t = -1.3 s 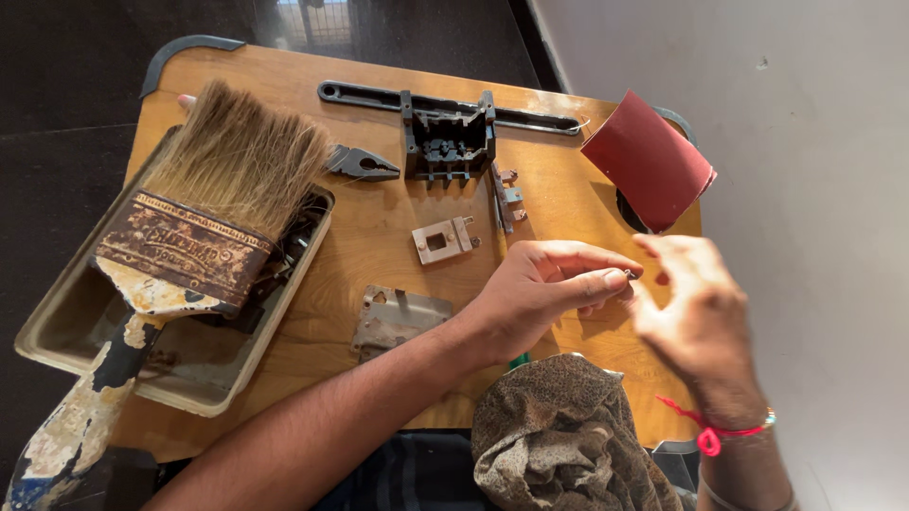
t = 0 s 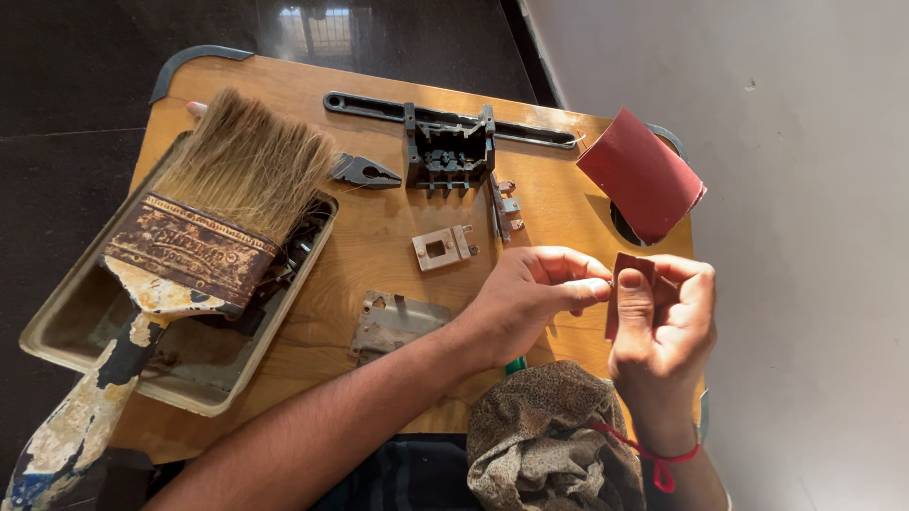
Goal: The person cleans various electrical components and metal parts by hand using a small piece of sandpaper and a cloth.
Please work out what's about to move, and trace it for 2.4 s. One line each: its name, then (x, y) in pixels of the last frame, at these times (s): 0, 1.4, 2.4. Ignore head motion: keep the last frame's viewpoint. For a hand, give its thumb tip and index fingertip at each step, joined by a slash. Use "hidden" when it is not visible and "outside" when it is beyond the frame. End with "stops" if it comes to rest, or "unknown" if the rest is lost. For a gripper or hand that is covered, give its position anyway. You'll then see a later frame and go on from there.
left hand: (601, 289)/(609, 282) (582, 276)/(581, 262) (594, 274)/(604, 256)

